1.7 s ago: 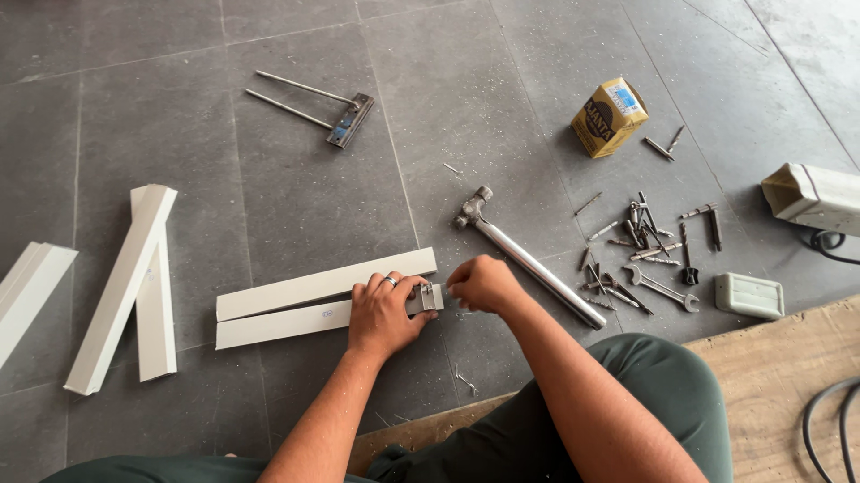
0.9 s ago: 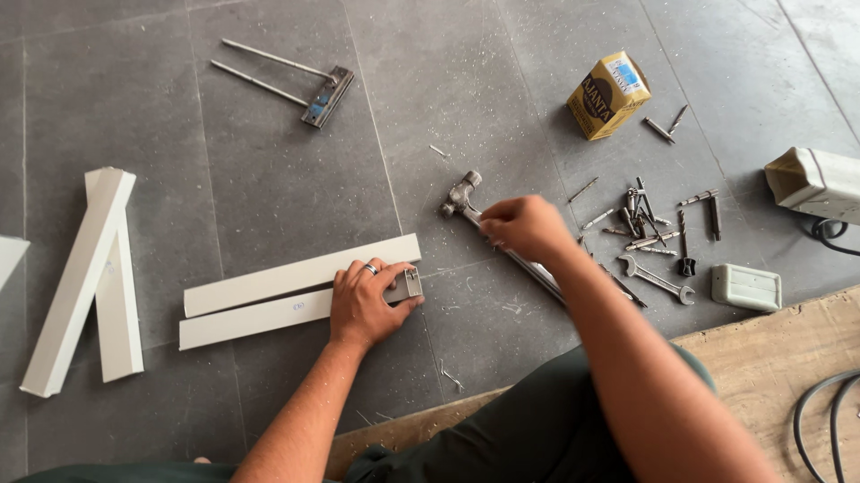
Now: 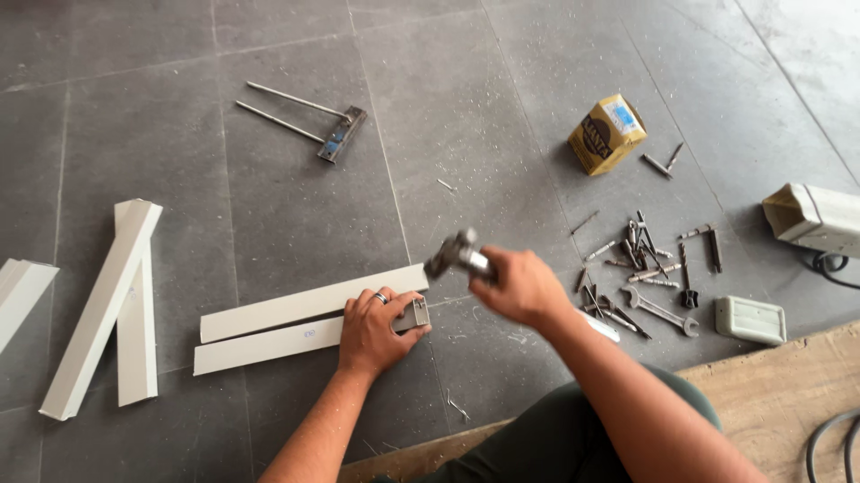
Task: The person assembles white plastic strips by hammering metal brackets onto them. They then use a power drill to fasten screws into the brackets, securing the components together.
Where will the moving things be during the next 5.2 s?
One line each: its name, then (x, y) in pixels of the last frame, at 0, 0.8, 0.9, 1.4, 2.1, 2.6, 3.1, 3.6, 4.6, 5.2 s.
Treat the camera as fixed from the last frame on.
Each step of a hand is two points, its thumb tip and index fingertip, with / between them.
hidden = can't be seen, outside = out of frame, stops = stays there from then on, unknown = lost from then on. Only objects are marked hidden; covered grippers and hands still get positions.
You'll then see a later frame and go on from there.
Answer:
ball-peen hammer with silver handle: (517, 286) (521, 276) (520, 275) (518, 271) (500, 242) (534, 266) (521, 278) stops
small rectangular metal bracket: (418, 313) (410, 300) (391, 290) (411, 273) (412, 276) (408, 273) (444, 257) stops
white plastic strip: (314, 302) (314, 302) (314, 302) (314, 302) (314, 302) (314, 302) (314, 302) (308, 318) (319, 337) (317, 341)
white plastic strip with blue mark: (310, 337) (310, 337) (310, 337) (310, 337) (310, 337) (310, 337) (310, 337) (318, 331) (316, 312) (306, 303)
left hand: (428, 332)/(416, 300) (425, 314)/(409, 284) (415, 303)/(396, 275) (422, 290)/(409, 259) (421, 295)/(409, 264) (428, 286)/(412, 256) (455, 276)/(442, 237) (327, 345)/(310, 288) (365, 334)/(347, 292) (377, 335)/(357, 301)
right hand: (480, 282)/(483, 272) (485, 262)/(489, 253) (485, 258)/(489, 253) (482, 254)/(485, 248) (470, 237)/(471, 221) (486, 240)/(499, 235) (479, 255)/(493, 242) (473, 247)/(483, 225) (422, 297)/(423, 272) (437, 313)/(440, 307)

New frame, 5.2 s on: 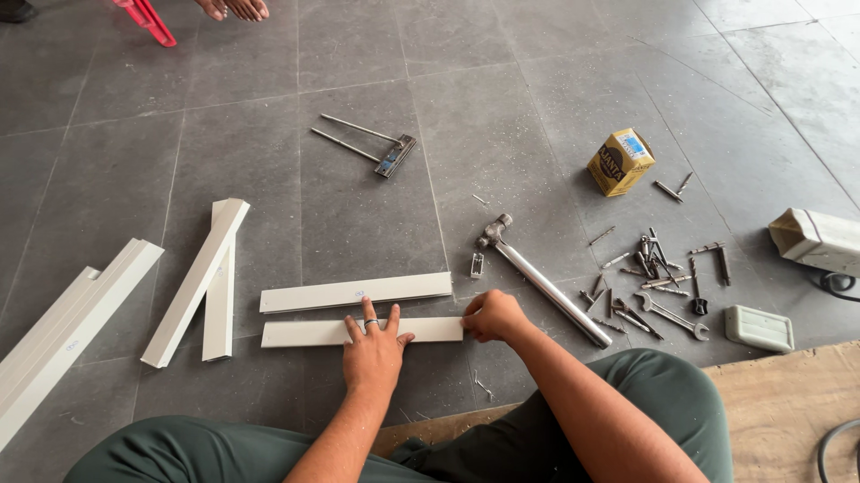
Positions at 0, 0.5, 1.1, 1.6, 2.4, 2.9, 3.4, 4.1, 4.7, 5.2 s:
small rectangular metal bracket: (477, 266) (477, 267) (463, 304) (455, 321) stops
left hand: (413, 336)/(396, 306) (428, 343)/(404, 307) (440, 337)/(429, 297) (464, 347)/(447, 302) (453, 347)/(448, 316) stops
right hand: (466, 321)/(469, 317) (480, 272)/(490, 268) (474, 310)/(461, 295) (474, 307)/(457, 295) (466, 330)/(470, 335) (477, 332)/(478, 334) (475, 319)/(473, 325) (473, 324)/(470, 326) (480, 305)/(480, 315) (485, 303)/(487, 304)

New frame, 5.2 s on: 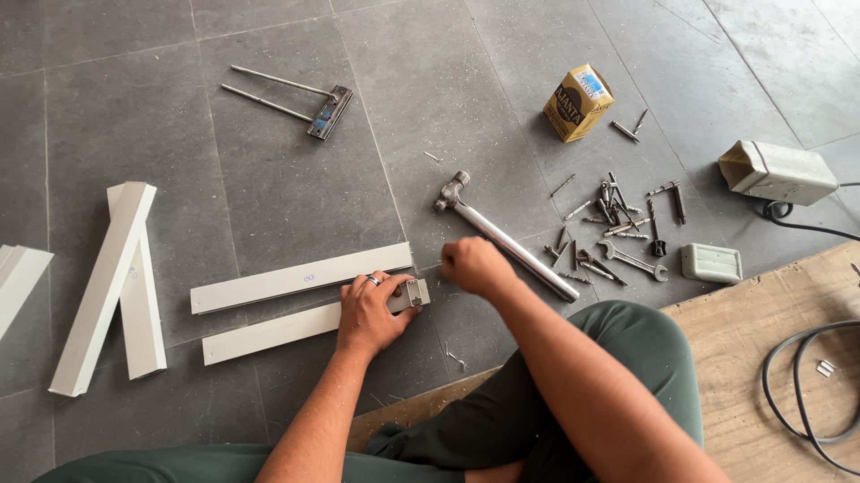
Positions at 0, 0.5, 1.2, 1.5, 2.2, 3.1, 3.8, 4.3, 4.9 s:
ball-peen hammer with silver handle: (504, 239) (504, 239) (504, 239) (504, 239) (504, 239) (503, 275) (495, 237) (498, 239) (511, 253)
small rectangular metal bracket: (411, 293) (410, 293) (409, 292) (416, 292) (413, 295) (415, 298) (409, 282) (393, 263) (400, 265)
left hand: (420, 310)/(411, 280) (419, 311)/(408, 279) (418, 309)/(409, 278) (422, 312)/(411, 278) (423, 314)/(411, 281) (426, 314)/(414, 284) (426, 298)/(408, 270) (401, 281)/(393, 250) (409, 284)/(398, 253)
right hand: (444, 263)/(446, 264) (427, 281)/(432, 281) (445, 257)/(442, 255) (455, 238)/(454, 232) (441, 248)/(443, 245) (482, 287)/(487, 277) (475, 235)/(487, 233) (471, 233)/(481, 230) (464, 238)/(486, 232)

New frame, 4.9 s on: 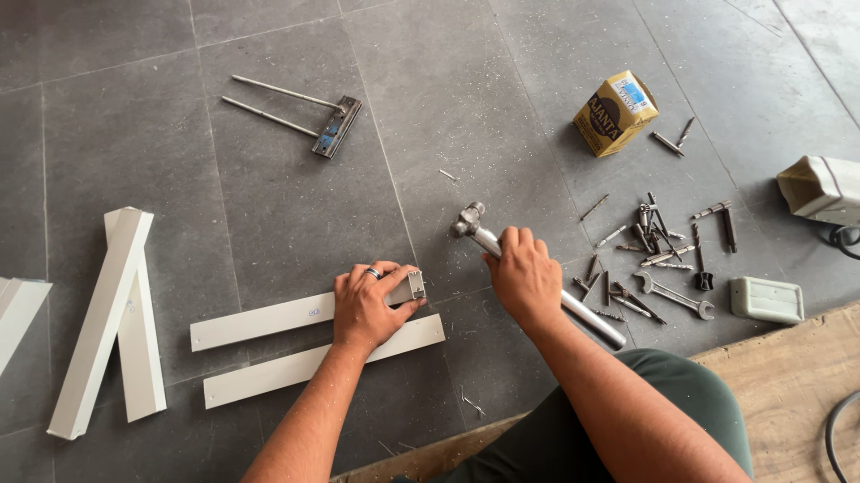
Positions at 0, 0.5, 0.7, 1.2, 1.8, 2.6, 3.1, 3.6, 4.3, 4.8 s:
ball-peen hammer with silver handle: (535, 276) (491, 280) (501, 298) (541, 272) stops
small rectangular metal bracket: (414, 286) (415, 287) (407, 292) (405, 268) (424, 243) (424, 243) (424, 243) (422, 243) (428, 324) (394, 317)
white plastic strip: (324, 362) (324, 362) (324, 362) (324, 362) (321, 358) (310, 303) (304, 323) stops
white plastic strip with blue mark: (308, 311) (308, 311) (308, 311) (308, 311) (308, 311) (308, 311) (326, 366) (318, 348) (310, 368) (310, 368)
left hand: (424, 304)/(413, 271) (426, 303)/(413, 274) (427, 304)/(416, 274) (424, 285)/(404, 253) (394, 347)/(382, 311) (350, 297)/(341, 262) (369, 316)/(354, 279) (386, 337)/(394, 290) (443, 339)/(430, 296) (414, 333)/(398, 298)
right hand: (484, 255)/(508, 249) (465, 287)/(472, 274) (474, 305)/(478, 288) (495, 244)/(512, 236) (468, 256)/(475, 236) (445, 311)/(447, 295) (441, 331)/(436, 294) (429, 257)/(411, 219) (428, 294)/(448, 322) (437, 313)/(442, 310)

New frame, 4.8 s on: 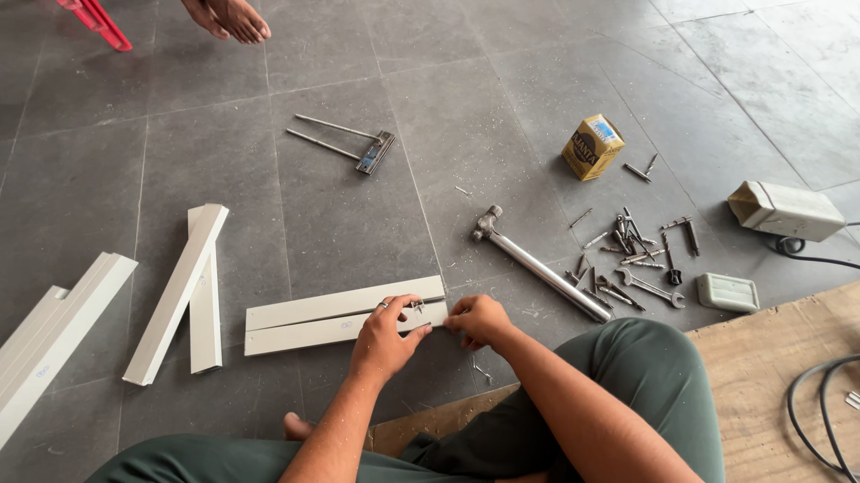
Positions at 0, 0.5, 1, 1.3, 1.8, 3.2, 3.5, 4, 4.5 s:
ball-peen hammer with silver handle: (536, 266) (536, 266) (536, 266) (536, 266) (536, 266) (551, 269) (520, 294) (515, 272) (523, 273)
small rectangular metal bracket: (415, 309) (439, 325) (437, 331) (438, 332) (437, 333) (440, 335) (440, 336) (438, 335) (425, 300)
left hand: (430, 330)/(417, 300) (442, 344)/(436, 312) (442, 350)/(435, 319) (444, 351)/(438, 320) (441, 353)/(436, 323) (445, 353)/(441, 322) (445, 355)/(438, 326) (442, 351)/(437, 322) (428, 316)/(421, 288)
right hand: (448, 322)/(453, 322) (464, 300)/(467, 299) (461, 307)/(453, 307) (468, 298)/(452, 299) (465, 280)/(462, 279) (522, 273)/(523, 265) (500, 312)/(509, 303) (488, 273)/(498, 275) (489, 268)/(498, 267)

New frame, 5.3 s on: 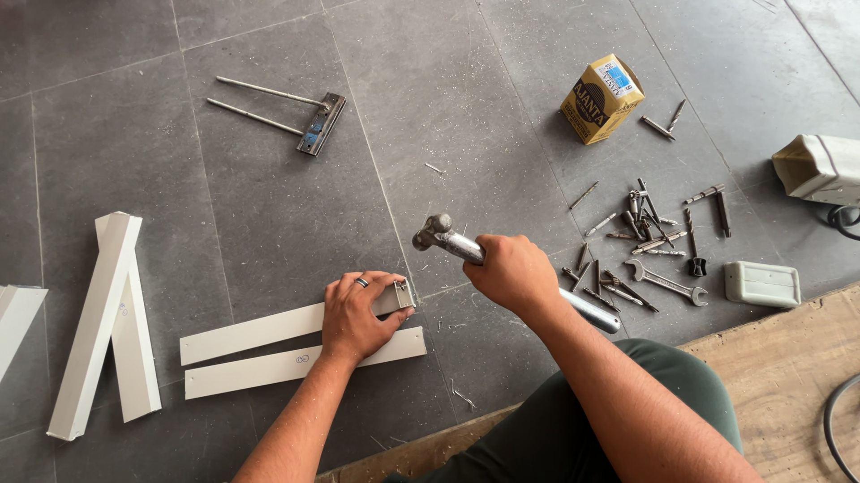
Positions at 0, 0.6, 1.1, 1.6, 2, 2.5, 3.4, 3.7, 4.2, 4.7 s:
small rectangular metal bracket: (399, 295) (400, 295) (412, 241) (423, 233) stops
white plastic strip: (296, 323) (296, 323) (296, 323) (296, 323) (317, 307) (278, 323) (289, 328) stops
white plastic strip with blue mark: (305, 362) (305, 362) (305, 362) (305, 362) (335, 330) (294, 349) (307, 357) stops
red corded power drill: hidden hidden hidden outside outside outside outside (846, 333) (406, 408) (500, 409)
left hand: (410, 312)/(400, 280) (416, 311)/(403, 278) (420, 257)/(404, 225) (381, 380)/(371, 283) (357, 336)/(346, 276) (363, 333)/(347, 276) (401, 322)/(387, 266) (467, 279)/(501, 255) (363, 280)/(387, 298) (709, 224)/(661, 165)
right hand: (472, 263)/(479, 256) (469, 268)/(476, 269) (479, 258)/(488, 244) (505, 218)/(513, 214) (711, 219)/(728, 212) outside outside outside outside/(448, 400) (533, 476)/(533, 377)

